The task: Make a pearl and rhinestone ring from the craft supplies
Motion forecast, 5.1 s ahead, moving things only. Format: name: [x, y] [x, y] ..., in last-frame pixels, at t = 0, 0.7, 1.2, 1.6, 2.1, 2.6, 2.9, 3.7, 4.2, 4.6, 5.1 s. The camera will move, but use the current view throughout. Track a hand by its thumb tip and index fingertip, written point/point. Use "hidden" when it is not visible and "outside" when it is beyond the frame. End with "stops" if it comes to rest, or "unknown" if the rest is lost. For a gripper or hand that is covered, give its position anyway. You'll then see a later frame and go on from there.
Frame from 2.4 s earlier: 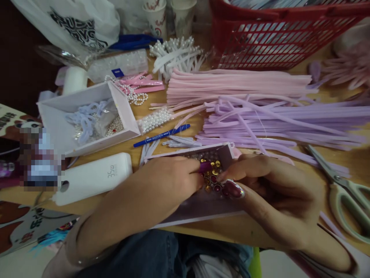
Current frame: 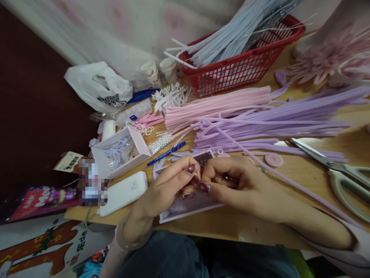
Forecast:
clear thread with small pearls: [199, 181] [200, 180] [201, 178] [201, 177] [199, 171] [197, 171] [199, 174] [206, 166] stops
left hand: [196, 164]/[196, 180] [197, 165]/[196, 179] [196, 165]/[197, 177] [197, 166]/[197, 179] [196, 171]/[196, 176] [191, 165]/[195, 168] [194, 170]/[198, 170] [200, 170]/[193, 186] [211, 189]/[218, 200] [214, 191]/[217, 204] [212, 184]/[217, 189]
right hand: [203, 189]/[214, 195] [204, 189]/[215, 197] [203, 189]/[216, 195] [204, 186]/[215, 194] [199, 182]/[204, 189] [200, 181]/[203, 186] [200, 178]/[203, 180] [206, 163]/[208, 174] [210, 158]/[210, 168] [207, 162]/[208, 171] [207, 164]/[210, 174]

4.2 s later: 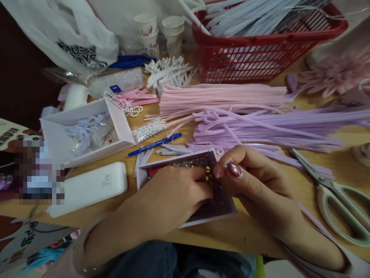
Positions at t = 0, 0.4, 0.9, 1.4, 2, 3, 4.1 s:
clear thread with small pearls: [219, 175] [219, 175] [219, 175] [208, 194] [216, 193] [215, 196] [215, 190]
left hand: [207, 195]/[213, 208] [210, 197]/[211, 213] [212, 191]/[216, 198] [204, 162]/[191, 193] [208, 165]/[207, 184] [209, 175]/[206, 194] [220, 187]/[207, 203]
right hand: [227, 166]/[223, 179] [221, 170]/[220, 182] [224, 175]/[223, 188] [214, 206]/[214, 215] [214, 210]/[238, 229] [218, 210]/[255, 228] [197, 228]/[217, 224]

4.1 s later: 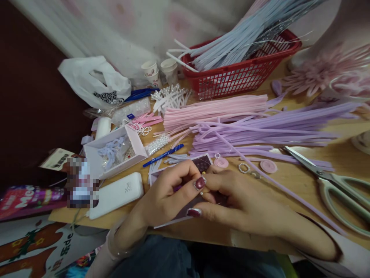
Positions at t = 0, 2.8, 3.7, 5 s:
clear thread with small pearls: [204, 182] hidden [198, 184] [195, 186]
right hand: [192, 211]/[211, 211] [201, 191]/[221, 205] [195, 195]/[208, 207] [192, 195]/[202, 204]

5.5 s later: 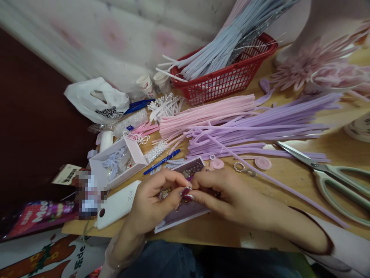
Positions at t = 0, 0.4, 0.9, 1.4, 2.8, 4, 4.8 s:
clear thread with small pearls: [190, 188] [189, 191] [189, 192] [184, 191] [188, 177] [188, 178] [191, 183]
left hand: [186, 188]/[187, 188] [186, 195]/[184, 192] [186, 193]/[187, 189] [174, 173]/[174, 193] [188, 172]/[179, 197] [186, 175]/[179, 195] [189, 183]/[186, 195]
right hand: [186, 197]/[203, 205] [187, 194]/[204, 205] [188, 195]/[203, 206] [189, 194]/[200, 205] [191, 189]/[196, 199] [190, 188]/[196, 197] [194, 187]/[202, 193]

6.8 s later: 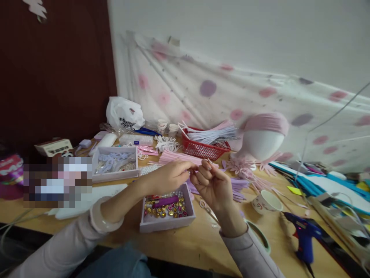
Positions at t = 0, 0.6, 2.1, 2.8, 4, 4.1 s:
clear thread with small pearls: [194, 169] [195, 151] [202, 143] [196, 146] [201, 145] [201, 146]
left hand: [188, 171]/[200, 172] [189, 153]/[194, 157] [195, 145]/[198, 148] [192, 144]/[196, 146] [191, 145]/[193, 148] [191, 146]/[192, 149]
right hand: [207, 160]/[209, 171] [198, 146]/[202, 144] [205, 138]/[202, 139] [197, 144]/[195, 137] [205, 141]/[204, 149] [205, 142]/[204, 150]

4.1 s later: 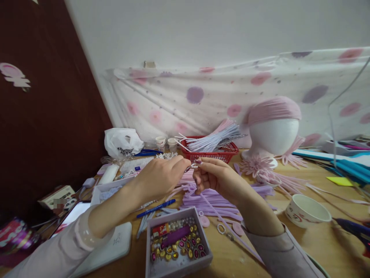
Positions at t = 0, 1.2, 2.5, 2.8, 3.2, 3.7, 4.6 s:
clear thread with small pearls: [193, 166] [190, 168] [186, 172] [188, 176] [187, 170] [188, 173] [185, 181]
left hand: [182, 169]/[186, 170] [182, 170]/[185, 173] [180, 176]/[184, 181] [180, 178]/[183, 185] [180, 173]/[183, 177] [181, 175]/[186, 178] [181, 187]/[186, 192]
right hand: [193, 164]/[197, 170] [191, 165]/[194, 171] [190, 163]/[200, 183] [186, 171]/[198, 185] [188, 168]/[198, 181] [187, 169]/[199, 182] [182, 178]/[193, 189]

